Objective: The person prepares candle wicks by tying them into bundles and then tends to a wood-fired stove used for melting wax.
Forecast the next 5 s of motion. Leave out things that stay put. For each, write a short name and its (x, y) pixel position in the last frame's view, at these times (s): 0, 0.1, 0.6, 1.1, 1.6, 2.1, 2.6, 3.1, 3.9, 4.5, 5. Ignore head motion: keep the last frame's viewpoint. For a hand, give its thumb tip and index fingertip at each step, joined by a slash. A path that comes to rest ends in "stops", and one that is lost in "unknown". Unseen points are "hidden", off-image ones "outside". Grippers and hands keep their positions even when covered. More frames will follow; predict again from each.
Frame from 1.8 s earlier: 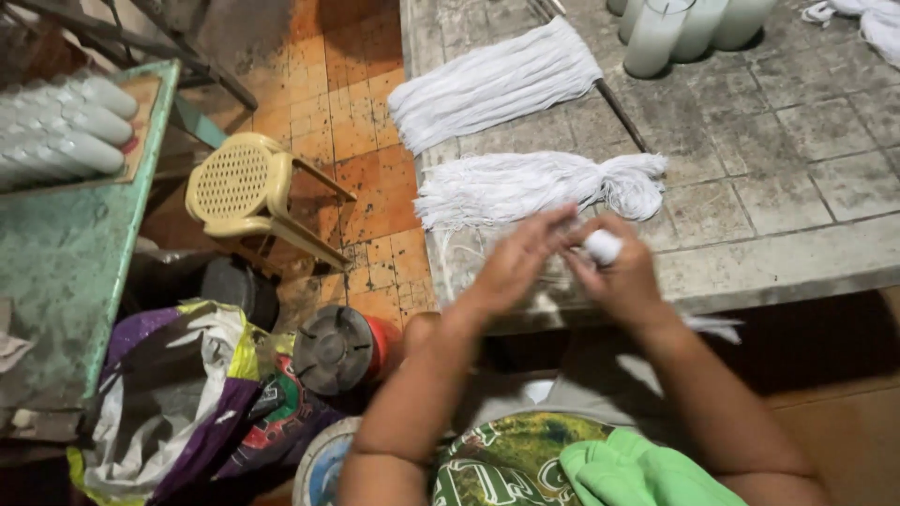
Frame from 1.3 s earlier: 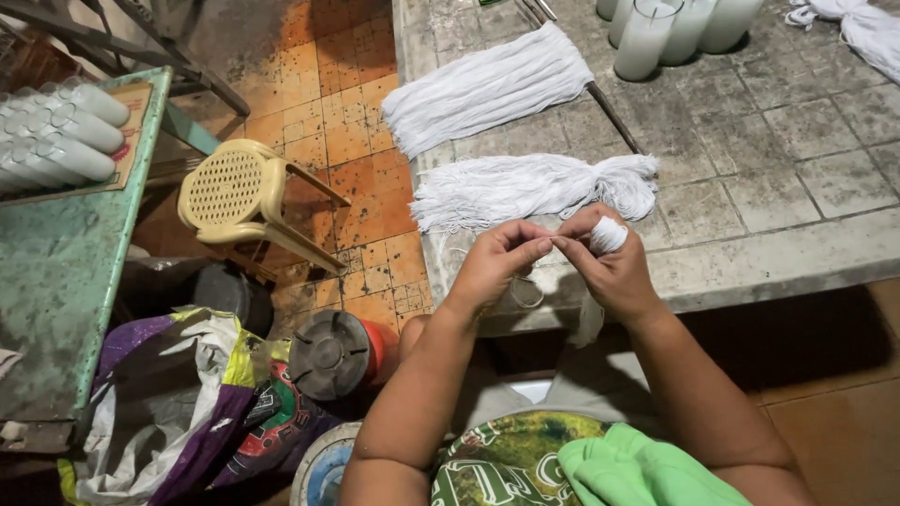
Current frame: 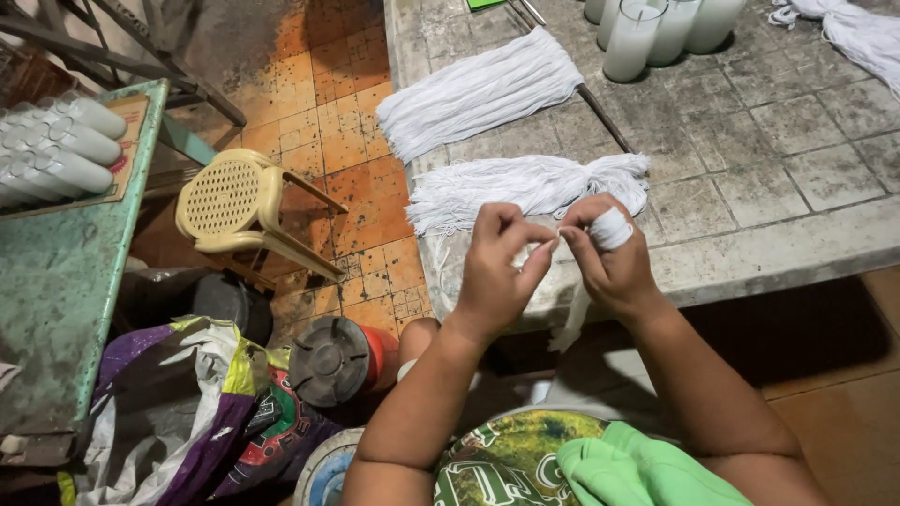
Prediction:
small looped hank of white wicks: (593, 267) (588, 268) (588, 263) (561, 285) (572, 302) (599, 221) (641, 218) (613, 218) (602, 224) (624, 228) (642, 211)
rod draped with white wicks: (485, 91) (485, 91) (485, 91) (485, 91) (485, 91) (485, 91) (485, 91) (491, 91) (477, 91) (321, 55) (465, 209)
left hand: (551, 240)/(549, 235) (549, 243)/(548, 239) (551, 237)/(550, 228) (548, 251)/(549, 242) (564, 282)/(553, 273) (575, 255)/(591, 250) (592, 134)/(596, 130) (619, 107)/(608, 102) (562, 95)/(548, 77) (287, 122)/(273, 80) (420, 276)/(426, 244)
right hand: (558, 227)/(558, 225) (562, 224)/(560, 223) (571, 227)/(572, 231) (536, 305)/(540, 278) (557, 322)/(556, 309) (690, 172)/(660, 154) (705, 173)/(702, 184) (627, 201)/(622, 191) (622, 210)/(626, 204) (676, 170)/(675, 166) (658, 146)/(676, 103)

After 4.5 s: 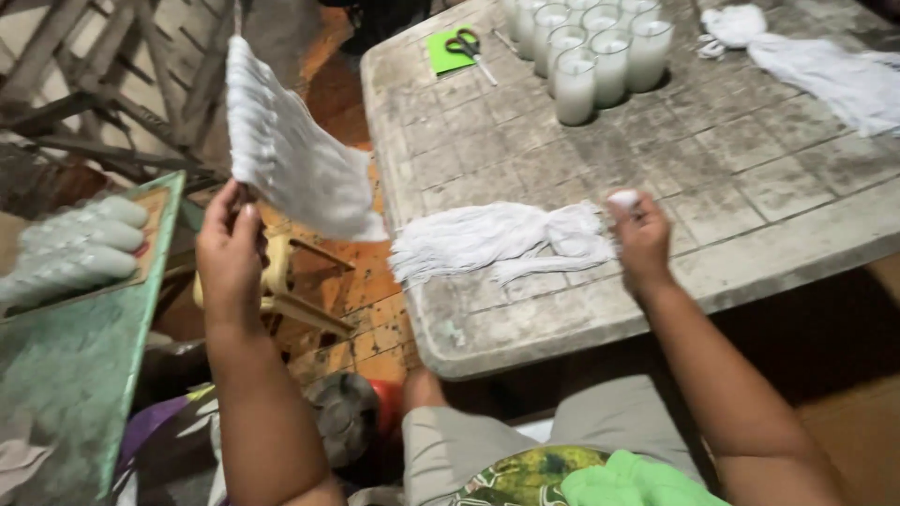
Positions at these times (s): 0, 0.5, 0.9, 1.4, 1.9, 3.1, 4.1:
small looped hank of white wicks: (574, 261) (574, 247) (585, 241) (592, 242) (553, 247) hidden hidden
rod draped with white wicks: (288, 148) (425, 260) (465, 270) (470, 270) (474, 262) (324, 166) (435, 140)
left hand: (254, 208)/(242, 176) (381, 326)/(384, 297) (410, 336)/(417, 307) (413, 332)/(422, 303) (431, 313)/(440, 291) (246, 146)/(252, 162) (517, 191)/(506, 172)
right hand: (608, 204)/(609, 202) (573, 189)/(584, 151) (585, 186)/(605, 140) (583, 201)/(597, 164) (554, 218)/(560, 182) (541, 178)/(546, 166) (546, 174)/(547, 176)

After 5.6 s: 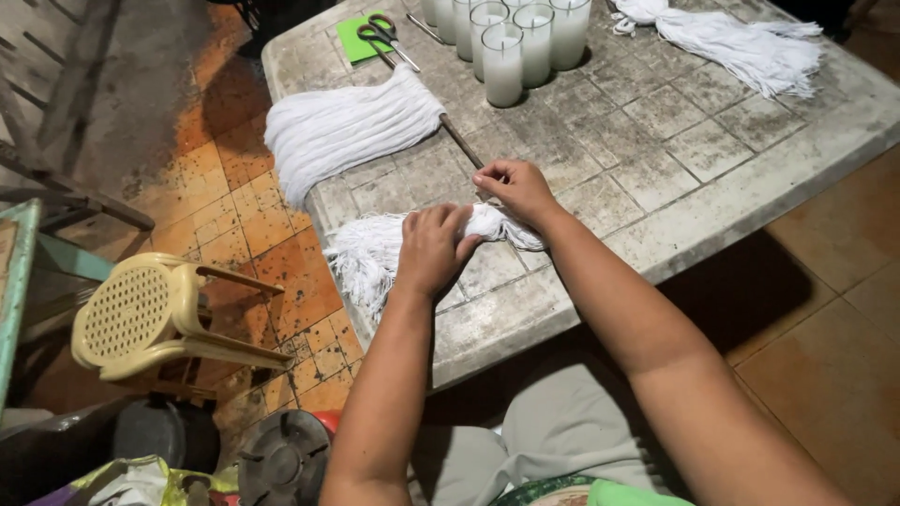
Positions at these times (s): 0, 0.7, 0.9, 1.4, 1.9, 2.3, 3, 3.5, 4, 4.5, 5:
thin white wick strands: hidden hidden hidden hidden hidden hidden (671, 167) (567, 326) (502, 235) (533, 266) (577, 288)
left hand: (481, 240)/(470, 211) (467, 238)/(462, 219) (445, 239)/(439, 223) (463, 239)/(456, 209) (470, 241)/(461, 205) (467, 231)/(461, 212) (465, 228)/(459, 213) (540, 265)/(538, 222) (416, 297)/(410, 296) (405, 376)/(405, 372) (432, 366)/(427, 352)
right hand: (475, 181)/(475, 179) (509, 142)/(498, 154) (521, 141)/(517, 147) (489, 230)/(490, 216) (486, 189)/(489, 196) (492, 171)/(495, 184) (852, 104)/(854, 123) (513, 274)/(510, 275) (583, 196)/(581, 196) (604, 188)/(609, 194) (561, 225)/(558, 226)

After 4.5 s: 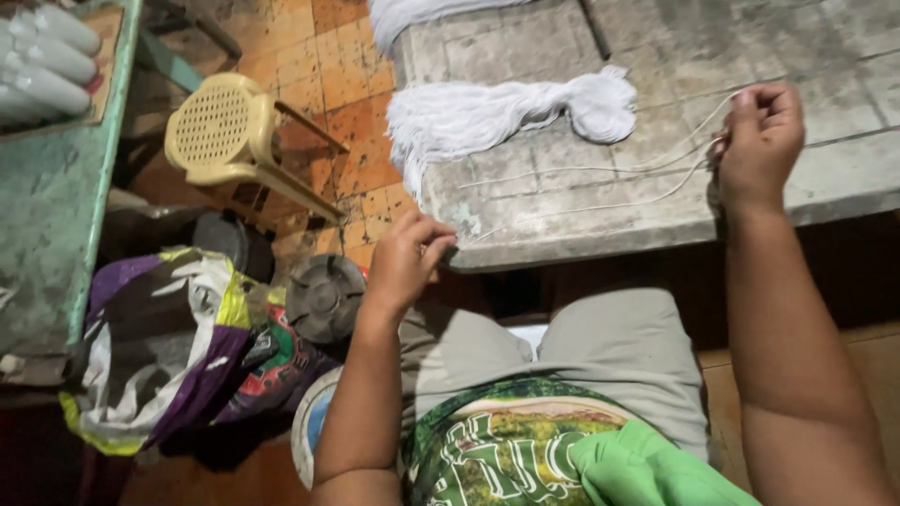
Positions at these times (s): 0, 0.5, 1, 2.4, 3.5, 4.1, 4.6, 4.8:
thin white wick strands: (619, 170) (661, 205) (611, 181) (630, 165) (597, 166) (583, 186) (591, 149) (594, 154)
left hand: (452, 238)/(453, 235) (483, 231)/(482, 216) (528, 173)/(529, 184) (488, 175)/(488, 177) (599, 154)/(612, 125) (599, 165)/(599, 153) (580, 146)/(574, 137) (582, 150)/(579, 137)
right hand: (747, 93)/(750, 102) (674, 126)/(670, 126) (711, 107)/(718, 120) (752, 119)/(764, 124) (590, 160)/(586, 152) (610, 147)/(599, 151) (608, 149)/(607, 146) (606, 157)/(607, 153)

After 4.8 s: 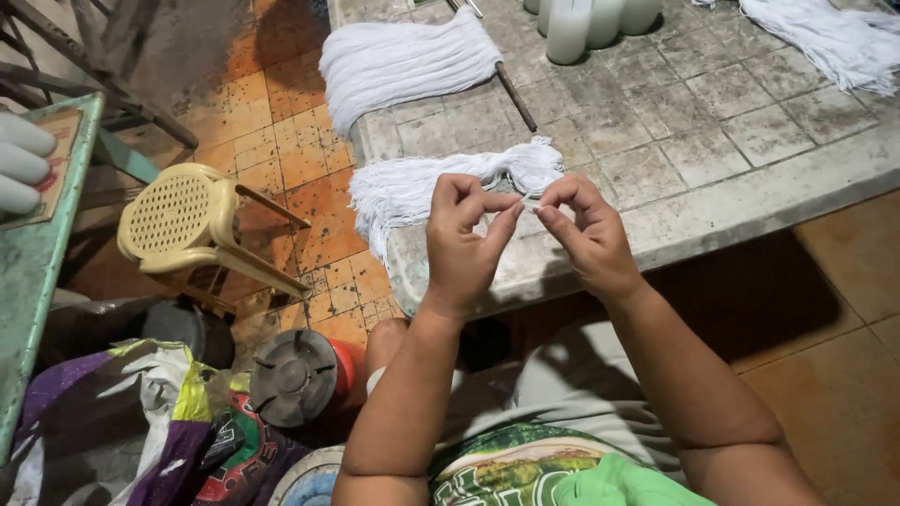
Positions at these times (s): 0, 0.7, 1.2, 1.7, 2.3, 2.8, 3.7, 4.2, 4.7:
thin white wick strands: (530, 207) (536, 212) (535, 242) (595, 210) (615, 204) (587, 235) (566, 221) stops
left hand: (520, 205)/(516, 194) (535, 219)/(530, 211) (545, 219)/(544, 208) (500, 171)/(498, 161) (499, 179)/(499, 158) (577, 193)/(578, 157) (442, 240)/(442, 239) (438, 261)/(436, 267) (446, 225)/(440, 228)
right hand: (540, 208)/(541, 205) (545, 210)/(545, 210) (532, 281)/(535, 234) (599, 142)/(597, 137) (662, 116)/(656, 123) (618, 214)/(612, 212) (664, 173)/(670, 176) (681, 167)/(693, 169) (670, 169)/(683, 171)

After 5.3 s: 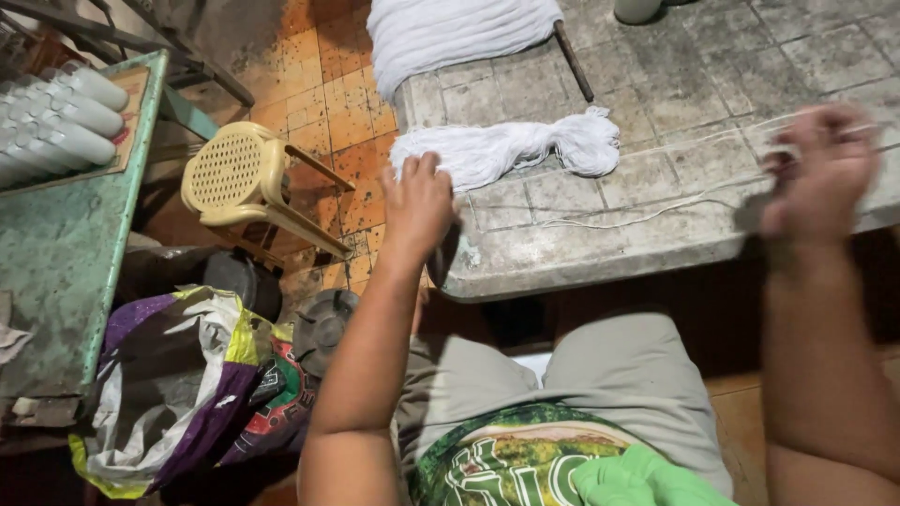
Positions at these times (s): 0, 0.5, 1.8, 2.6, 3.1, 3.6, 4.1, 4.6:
thin white wick strands: (647, 208) (551, 208) (554, 214) (548, 219) (643, 194) (714, 200) (686, 196) (685, 198)
left hand: (454, 201)/(448, 192) (549, 206)/(552, 187) (546, 215)/(544, 213) (544, 209)/(541, 198) (568, 229)/(563, 230) (551, 151)/(551, 146) (558, 154)/(549, 156) (553, 152)/(544, 157)
right hand: (781, 127)/(809, 116) (555, 200)/(556, 194) (560, 204)/(562, 200) (542, 247)/(534, 195) (801, 100)/(735, 67) (631, 129)/(621, 122) (569, 164)/(571, 148) (566, 167)/(568, 148)

